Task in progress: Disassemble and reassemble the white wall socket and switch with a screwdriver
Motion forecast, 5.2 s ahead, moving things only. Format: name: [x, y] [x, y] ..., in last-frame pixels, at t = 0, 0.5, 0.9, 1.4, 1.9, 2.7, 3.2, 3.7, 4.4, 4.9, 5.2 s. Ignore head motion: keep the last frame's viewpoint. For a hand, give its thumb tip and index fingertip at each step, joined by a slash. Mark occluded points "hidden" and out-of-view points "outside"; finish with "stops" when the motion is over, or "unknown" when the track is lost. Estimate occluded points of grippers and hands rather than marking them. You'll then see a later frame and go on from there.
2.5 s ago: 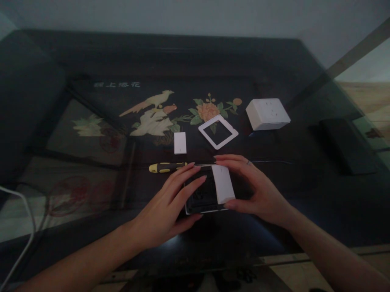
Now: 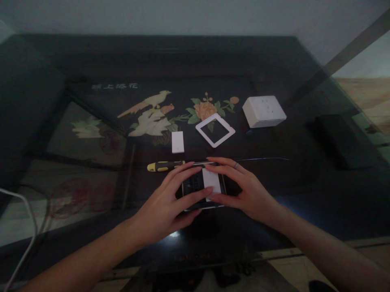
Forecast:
white switch rocker: [177, 142] [177, 142] [177, 142] [177, 142] [174, 134] [196, 188] stops
left hand: [193, 203]/[210, 191] [193, 203]/[203, 176] [198, 209]/[203, 173] [178, 150]/[180, 130] [177, 147]/[178, 129] [193, 201]/[199, 184] [195, 202]/[199, 185] [195, 192]/[198, 184] [196, 191]/[199, 184] [190, 187]/[198, 176] [193, 196]/[196, 190]
right hand: [211, 196]/[204, 168] [209, 181]/[205, 160] [208, 181]/[207, 155] [217, 181]/[213, 158] [209, 210]/[203, 170] [209, 205]/[204, 167] [209, 205]/[204, 168] [209, 205]/[204, 167] [209, 205]/[203, 167] [209, 207]/[205, 166] [223, 175]/[216, 159]

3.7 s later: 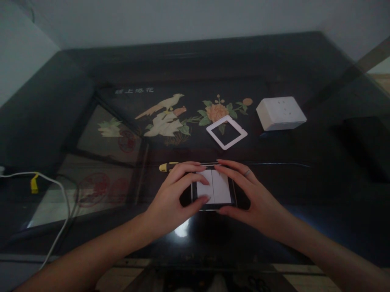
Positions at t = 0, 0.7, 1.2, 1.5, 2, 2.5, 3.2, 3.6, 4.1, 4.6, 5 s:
white square switch frame: [227, 132] [227, 132] [227, 132] [227, 132] [226, 132] [233, 130] [226, 183] [222, 196] [212, 177] [212, 181] [215, 190]
left hand: [204, 193]/[207, 185] [205, 192]/[208, 185] [199, 188]/[207, 177] [201, 197]/[205, 191] [201, 196]/[205, 193] [191, 180]/[200, 175] [203, 207]/[194, 151] [201, 215]/[202, 163] [202, 204]/[191, 150] [201, 212]/[190, 148] [200, 212]/[206, 164]
right hand: [218, 208]/[214, 169] [217, 207]/[213, 169] [218, 210]/[215, 168] [232, 178]/[226, 161] [231, 150]/[232, 129] [229, 141]/[229, 124] [269, 148]/[237, 214] [256, 157]/[223, 215] [229, 210]/[230, 151] [227, 206]/[222, 159] [229, 216]/[222, 167]

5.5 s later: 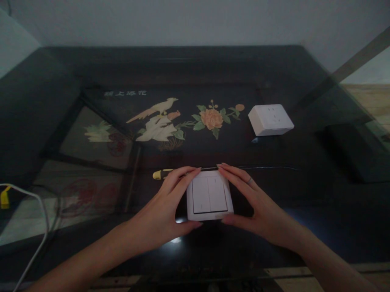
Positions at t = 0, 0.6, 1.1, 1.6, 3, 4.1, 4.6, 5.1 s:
left hand: [195, 218]/[202, 172] [198, 214]/[202, 171] [199, 213]/[200, 171] [199, 207]/[204, 171] [200, 211]/[205, 175] [200, 218]/[205, 176] [201, 224]/[206, 177] [202, 215]/[206, 177]
right hand: [221, 219]/[218, 171] [220, 217]/[217, 171] [219, 219]/[216, 170] [224, 209]/[216, 170] [219, 214]/[214, 172] [221, 215]/[213, 178] [220, 218]/[213, 175] [219, 225]/[213, 175]

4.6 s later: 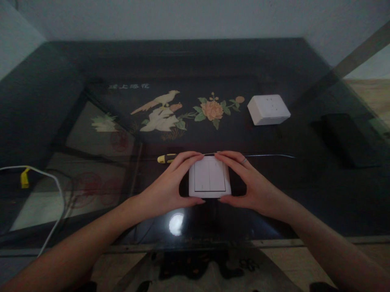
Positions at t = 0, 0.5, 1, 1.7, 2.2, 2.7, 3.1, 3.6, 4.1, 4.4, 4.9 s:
white switch rocker: [216, 174] [216, 174] [216, 174] [216, 174] [216, 174] [216, 174] [216, 174] [218, 175] [220, 197] stops
white switch rocker: [202, 175] [202, 175] [202, 175] [202, 175] [202, 175] [202, 175] [202, 175] [203, 176] [203, 196] [205, 197] [206, 198]
white square switch frame: [209, 175] [209, 176] [209, 176] [209, 175] [210, 175] [209, 176] [209, 175] [211, 177] [211, 193] [213, 195] [213, 197]
left hand: [202, 201]/[206, 159] [202, 193]/[207, 159] [203, 192]/[207, 157] [204, 192]/[207, 158] [203, 191]/[207, 157] [202, 190]/[207, 158] [200, 192]/[205, 156] [203, 195]/[204, 154] [201, 192]/[205, 167] [202, 194]/[206, 169] [203, 193]/[206, 170]
right hand: [219, 197]/[213, 157] [218, 201]/[213, 158] [219, 191]/[212, 156] [218, 191]/[211, 157] [217, 190]/[209, 157] [216, 196]/[212, 157] [216, 197]/[210, 157] [221, 200]/[214, 154] [230, 202]/[224, 157] [227, 203]/[216, 169] [228, 201]/[216, 168]

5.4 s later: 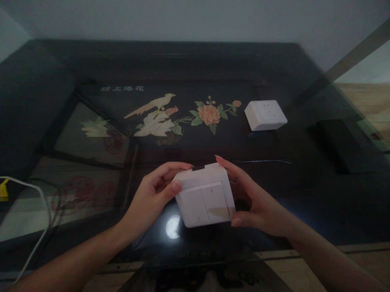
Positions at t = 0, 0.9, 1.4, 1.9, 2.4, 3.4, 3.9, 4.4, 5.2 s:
switch base with black interior: [204, 191] [209, 182] [214, 188] [283, 143] stops
white switch rocker: [215, 200] [218, 179] [227, 182] [293, 138] [287, 141] [282, 141] [281, 142] [283, 142] [292, 140]
white switch rocker: [195, 206] [200, 183] [209, 187] [281, 137] [276, 141] stops
white square switch frame: [205, 203] [209, 181] [218, 185] [285, 139] [278, 143] [274, 142] [273, 143] [275, 143] [284, 141]
yellow and black screwdriver: hidden hidden hidden [185, 184] [188, 179] [250, 136] [251, 139] [255, 138] [251, 137]
left hand: [185, 179]/[190, 169] [202, 211]/[195, 161] [199, 215]/[193, 160] [178, 188]/[184, 175] [179, 181]/[185, 176] [254, 139]/[249, 139] [255, 139]/[250, 141] [254, 141]/[254, 137] [193, 185]/[189, 192]
right hand: [229, 227]/[217, 159] [224, 200]/[224, 151] [219, 209]/[227, 152] [286, 156]/[296, 123] [282, 160]/[288, 126] [280, 157]/[287, 127] [279, 158]/[285, 128] [280, 157]/[285, 129] [267, 164]/[256, 170]

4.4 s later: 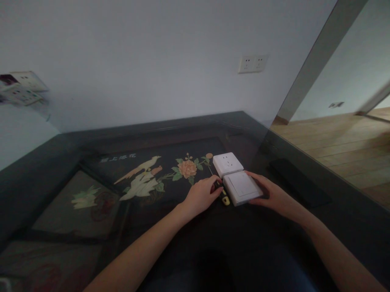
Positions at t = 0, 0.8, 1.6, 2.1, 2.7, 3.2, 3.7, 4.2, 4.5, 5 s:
yellow and black screwdriver: [219, 187] [211, 188] stops
left hand: [221, 189]/[222, 184] [164, 249]/[162, 260] [169, 258]/[162, 269] [171, 258]/[164, 267] stops
right hand: [248, 200]/[244, 173] [216, 214]/[215, 221] [180, 259]/[194, 260] stops

